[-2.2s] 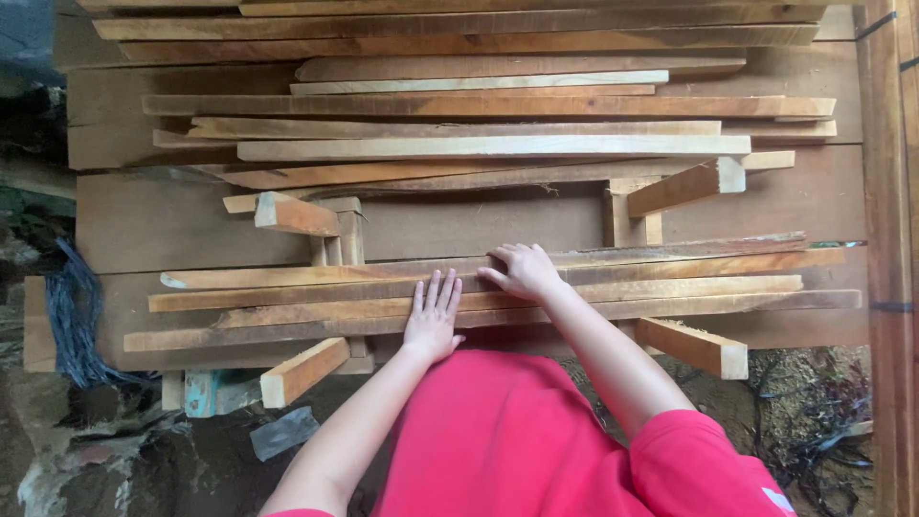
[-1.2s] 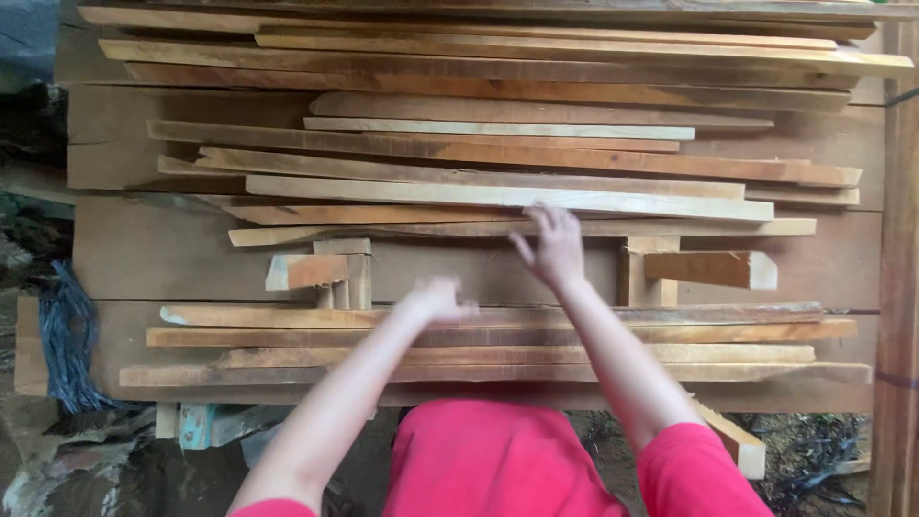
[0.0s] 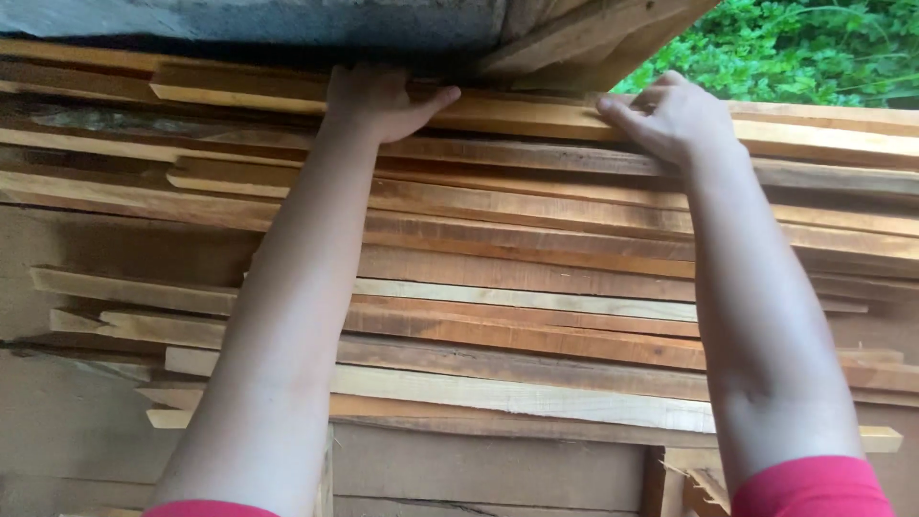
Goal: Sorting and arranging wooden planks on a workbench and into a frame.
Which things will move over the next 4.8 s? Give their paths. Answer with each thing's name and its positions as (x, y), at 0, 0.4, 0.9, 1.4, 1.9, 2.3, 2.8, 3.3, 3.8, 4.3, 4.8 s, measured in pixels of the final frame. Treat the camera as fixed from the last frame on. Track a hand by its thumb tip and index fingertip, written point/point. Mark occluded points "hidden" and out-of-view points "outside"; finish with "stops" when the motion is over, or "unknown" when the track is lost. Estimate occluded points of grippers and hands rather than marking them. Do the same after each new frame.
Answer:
golden-yellow wooden plank: hidden hidden hidden (514, 281) (492, 313) (483, 332) outside (520, 487) (486, 446) (479, 468) (479, 477)
pale plank with a dark crack: (538, 118) (575, 148) (585, 163) (619, 298) (648, 251) stops
long brown plank with a gray patch: (503, 154) (536, 194) (544, 207) (567, 391) (557, 392) (550, 396) stops
thick plank with a dark stain: hidden hidden hidden (448, 252) (475, 283) (523, 283) stops
left hand: (458, 94)/(403, 83) (453, 118)/(402, 110) (469, 125)/(410, 125) (431, 266)/(397, 228) (433, 332)/(402, 273) (397, 335)/(395, 298) outside (390, 479)/(393, 455) (411, 443)/(417, 414) (429, 460)/(410, 447) (424, 481)/(408, 449)
right hand: (596, 103)/(634, 106) (594, 142)/(635, 135) (586, 149)/(629, 159) (563, 304)/(612, 265) (565, 361)/(612, 322) (618, 365)/(644, 335) outside outside/(611, 504) (556, 474)/(572, 459) (519, 492)/(546, 465) (533, 506)/(552, 480)

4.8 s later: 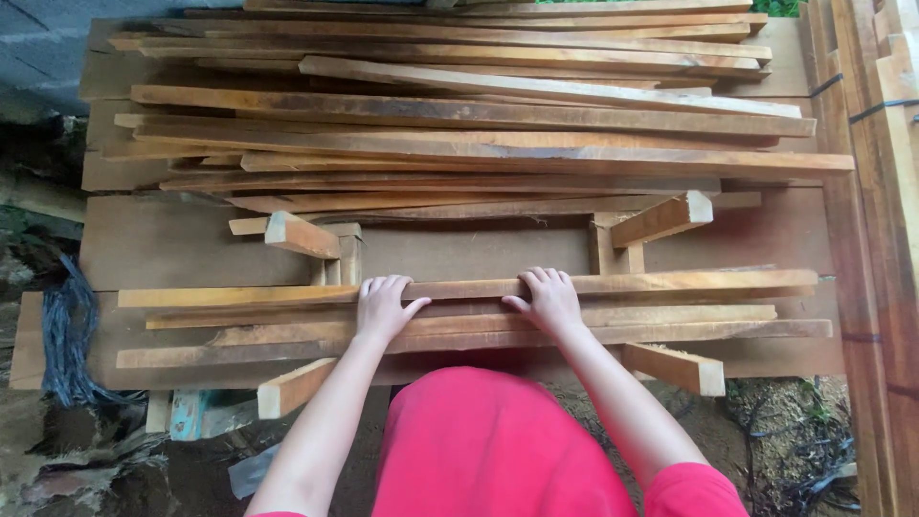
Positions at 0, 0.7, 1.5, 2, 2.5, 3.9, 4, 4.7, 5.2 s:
golden-yellow wooden plank: (467, 289) (471, 318) (465, 345) (468, 347) (471, 352) (488, 349) (487, 350) (477, 349) (477, 349)
left hand: (425, 301)/(411, 282) (418, 327)/(412, 304) (414, 357)/(411, 337) (413, 360)/(409, 336) (424, 365)/(420, 347) (423, 366)/(422, 339) (421, 366)/(420, 340) (429, 341)/(424, 336) (427, 156)/(422, 154)
right hand: (509, 300)/(521, 278) (512, 332)/(513, 307) (513, 356)/(516, 332) (516, 361)/(515, 334) (514, 361)/(512, 344) (464, 300)/(490, 294) (458, 303)/(490, 296) (487, 261)/(498, 262) (528, 127)/(542, 109)

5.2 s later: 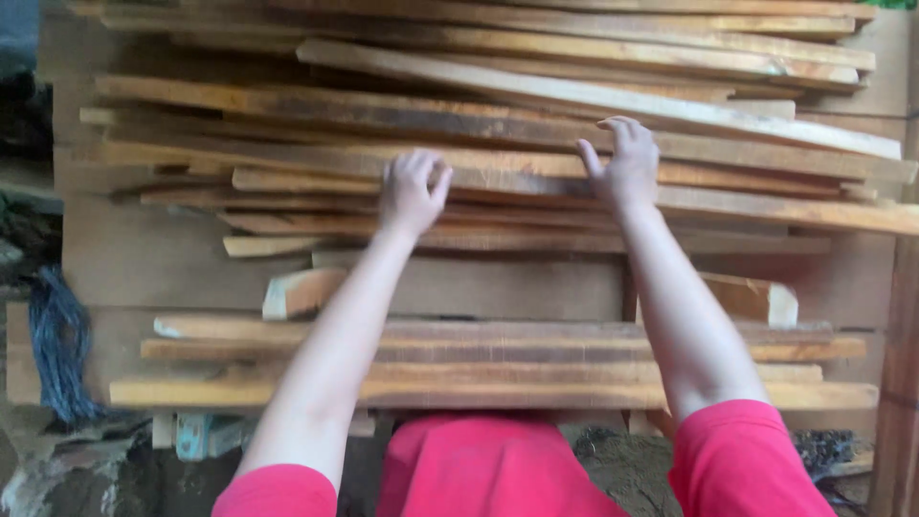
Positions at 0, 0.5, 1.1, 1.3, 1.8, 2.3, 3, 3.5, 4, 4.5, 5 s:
pale plank with a dark crack: (596, 98) (579, 83) (530, 300) (541, 347) (522, 300) (502, 306) (508, 337) (508, 363) stops
left hand: (450, 170)/(443, 165) (469, 98)/(447, 44) (468, 325)/(453, 278) (463, 368)/(453, 324) (455, 312)/(456, 281) (472, 313)/(460, 295) (470, 350)/(460, 324) (467, 379)/(461, 352) (461, 375)/(459, 353) (471, 408)/(464, 360) (463, 395)/(462, 355)
right hand: (580, 145)/(601, 125) (589, 91)/(605, 88) (588, 349)/(602, 304) (568, 386)/(574, 342) (525, 323)/(527, 294) (507, 319)/(528, 304) (511, 358)/(526, 337) (518, 386)/(525, 368) stops

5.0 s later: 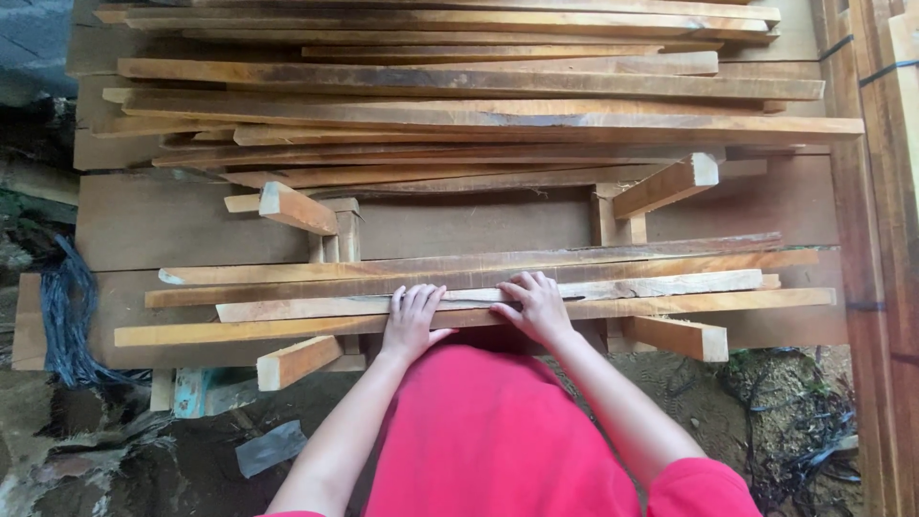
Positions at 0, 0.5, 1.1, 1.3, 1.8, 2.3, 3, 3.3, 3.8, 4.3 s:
long brown plank with a gray patch: (492, 119) (492, 119) (492, 119) (492, 119) (498, 114) (451, 185) (431, 232) (458, 242) (458, 246) (459, 263)
left hand: (449, 333)/(444, 287) (449, 334)/(440, 290) (461, 328)/(444, 286) (445, 255)/(434, 255) (440, 144)/(414, 94) (421, 190)/(386, 200) (447, 244)/(439, 224) (442, 251)/(439, 235) (443, 257)/(435, 238) (448, 272)/(432, 259)
right hand: (495, 307)/(499, 287) (486, 269)/(497, 250) (487, 240)/(501, 235) (518, 177)/(528, 156) (515, 126)/(524, 107) (527, 188)/(543, 205) (509, 241)/(511, 219) (503, 239)/(510, 228) (498, 241)/(511, 236) (502, 272)/(512, 257)

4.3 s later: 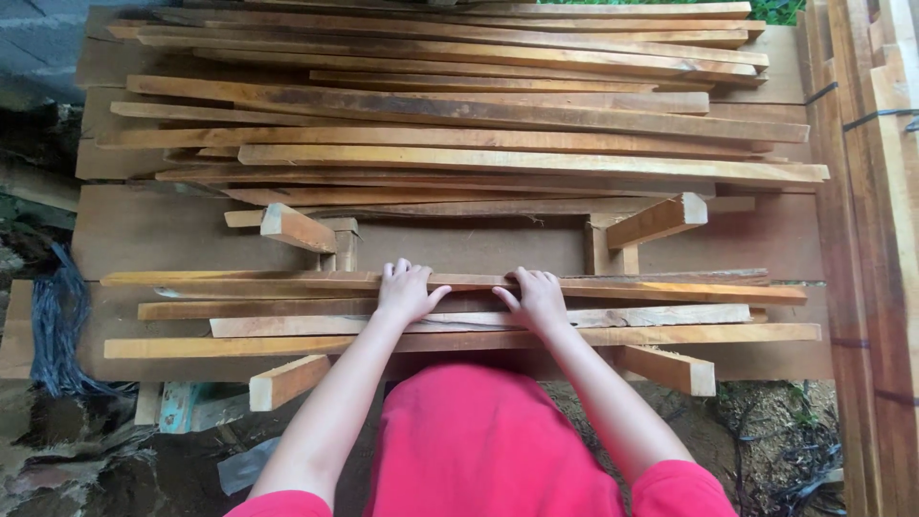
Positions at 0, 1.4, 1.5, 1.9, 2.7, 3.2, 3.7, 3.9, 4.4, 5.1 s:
long brown plank with a gray patch: (457, 281) (461, 296) (461, 296) (465, 297) (461, 297) (461, 303) (468, 299) (467, 298) (464, 277) (464, 277)
left hand: (445, 289)/(430, 276) (446, 308)/(436, 296) (449, 306)/(439, 293) (451, 330)/(439, 289) (446, 352)/(440, 294) (444, 356)/(439, 290) (445, 354)/(440, 288) (443, 354)/(438, 287) (454, 297)/(439, 284) (417, 67)/(398, 34)
right hand: (498, 292)/(509, 277) (495, 308)/(497, 296) (497, 306)/(498, 292) (491, 305)/(496, 297) (484, 277)/(495, 267) (464, 284)/(491, 286) (464, 283)/(494, 286) (461, 285)/(494, 285) (476, 247)/(493, 252) (501, 81)/(514, 40)

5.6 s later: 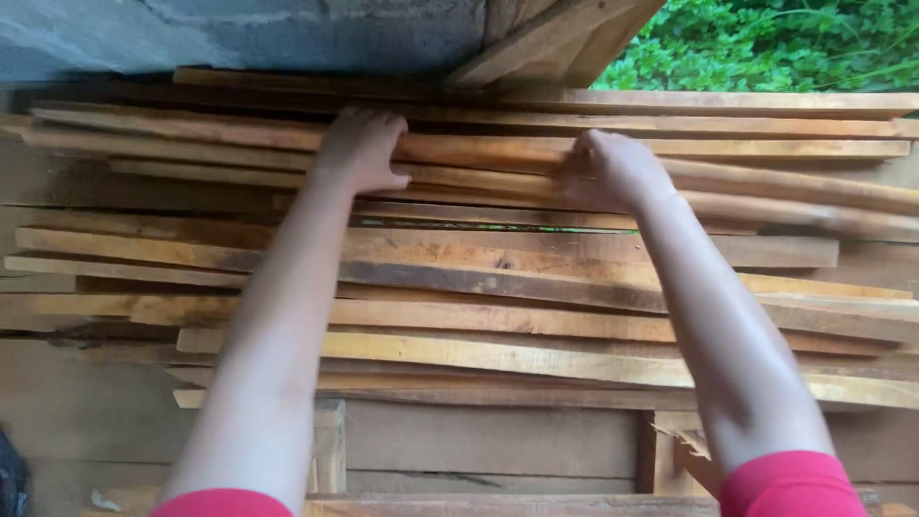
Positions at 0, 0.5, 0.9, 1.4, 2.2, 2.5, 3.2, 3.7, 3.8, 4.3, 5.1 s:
orange plank with knots: (474, 180) (479, 177) (488, 231) (532, 359) outside (483, 485) (502, 469) (501, 485) (499, 484) (495, 492) (487, 483)
long reddish-brown plank: (481, 151) (486, 159) (495, 241) (568, 375) stops
left hand: (409, 181)/(400, 132) (396, 185)/(391, 143) (391, 236)/(379, 198) (427, 381)/(396, 295) outside (430, 468)/(423, 432) (455, 482)/(426, 431) (448, 484)/(421, 443) (447, 484)/(425, 427) (452, 499)/(427, 442) (451, 494)/(429, 437)
right hand: (575, 189)/(583, 149) (589, 162)/(584, 159) (603, 249)/(619, 212) (625, 400)/(657, 328) outside (614, 485)/(614, 451) (542, 448)/(553, 434) (539, 471)/(566, 460) (539, 472)/(559, 445) (519, 483)/(533, 457) (505, 483)/(529, 453)

